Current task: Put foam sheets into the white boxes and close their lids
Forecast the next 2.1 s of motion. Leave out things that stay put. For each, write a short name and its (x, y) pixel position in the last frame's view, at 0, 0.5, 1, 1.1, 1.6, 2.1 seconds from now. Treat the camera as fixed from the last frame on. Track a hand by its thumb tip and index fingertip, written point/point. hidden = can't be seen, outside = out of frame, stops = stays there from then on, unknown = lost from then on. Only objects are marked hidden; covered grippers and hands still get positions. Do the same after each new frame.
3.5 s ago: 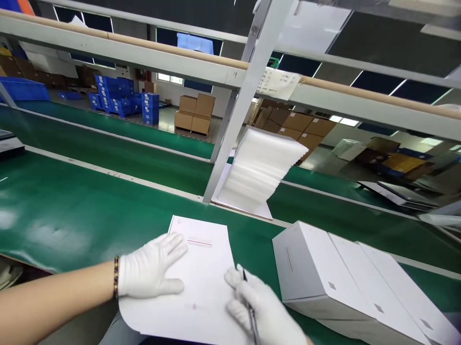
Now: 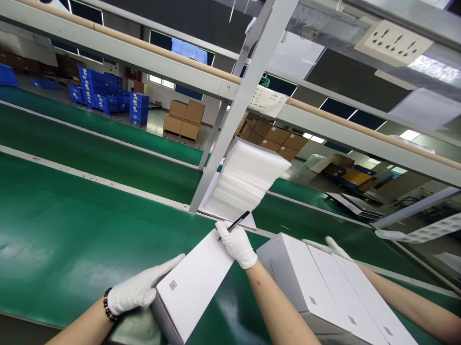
white cardboard box: (193, 286) (246, 277) (276, 272) (276, 269) (337, 289) (351, 291)
white cardboard box: (294, 283) (294, 283) (294, 283) (294, 283) (385, 313) (389, 304)
black pen: (236, 223) (221, 245) (209, 263) (225, 258) (285, 262) (261, 156)

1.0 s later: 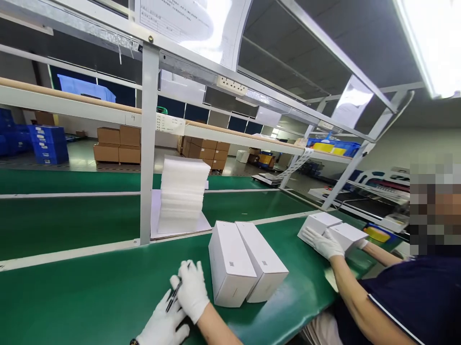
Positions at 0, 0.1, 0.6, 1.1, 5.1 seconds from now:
white cardboard box: (230, 264) (231, 261) (262, 251) (252, 249) (252, 249)
white cardboard box: (261, 260) (261, 260) (286, 251) (272, 242) (272, 242)
black pen: (174, 295) (190, 279) (232, 252) (188, 170) (164, 285)
left hand: (189, 320)/(189, 302) (182, 319)/(188, 300) (181, 309)/(184, 293) (179, 307)/(186, 298) unknown
right hand: (183, 272)/(187, 261) (190, 270)/(191, 261) (225, 232)/(223, 232) (184, 160)/(191, 164) (147, 278)/(163, 270)

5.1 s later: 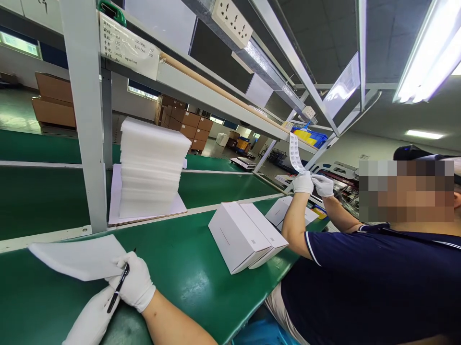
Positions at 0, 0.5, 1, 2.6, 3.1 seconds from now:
white foam sheet: (81, 257) (78, 257) (98, 254) (107, 309) (104, 307)
black pen: (119, 286) (118, 285) (131, 275) outside (127, 326)
right hand: (94, 282)/(119, 267) (99, 282)/(119, 267) (116, 270)/(123, 270) (153, 319)/(124, 309) outside/(120, 287)

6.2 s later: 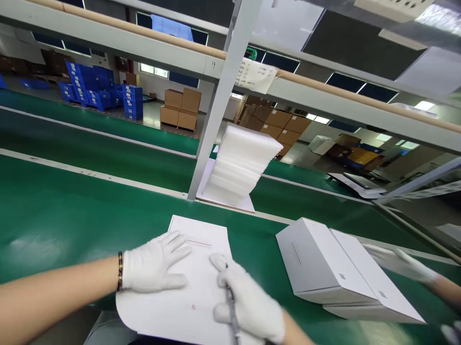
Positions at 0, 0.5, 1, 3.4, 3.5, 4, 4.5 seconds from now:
white cardboard box: (193, 278) (193, 276) (196, 250) (199, 258) (199, 257) (199, 259) (240, 249)
black pen: (232, 309) (235, 317) (224, 306) (266, 234) (265, 234) (287, 253) (184, 269)
left hand: (182, 276)/(190, 247) (163, 289)/(155, 256) unknown
right hand: (217, 300)/(219, 285) (227, 301)/(230, 308) (218, 287)/(226, 298) (242, 225)/(252, 243) (243, 225)/(253, 243) (253, 229)/(251, 236) (188, 256)/(184, 246)

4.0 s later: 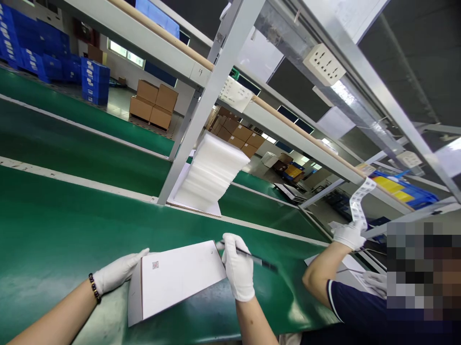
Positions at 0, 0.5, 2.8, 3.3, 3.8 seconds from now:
white cardboard box: (176, 279) (221, 266) hidden (287, 265) (287, 265)
white cardboard box: hidden hidden hidden (123, 264) (159, 253)
white foam sheet: hidden hidden hidden (141, 252) (156, 243)
black pen: (252, 257) (151, 286) hidden (161, 287) (171, 246)
left hand: (152, 250)/(162, 261) (142, 243)/(155, 240) unknown
right hand: (225, 236)/(222, 242) (157, 269)/(154, 259) unknown

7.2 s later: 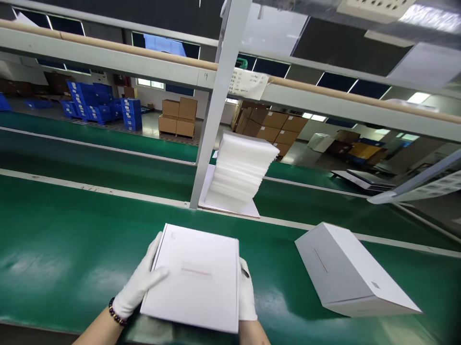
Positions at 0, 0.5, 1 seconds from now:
black pen: hidden (303, 304) (260, 234)
left hand: (167, 257)/(163, 231) (196, 249)/(207, 268) (197, 253)/(204, 257)

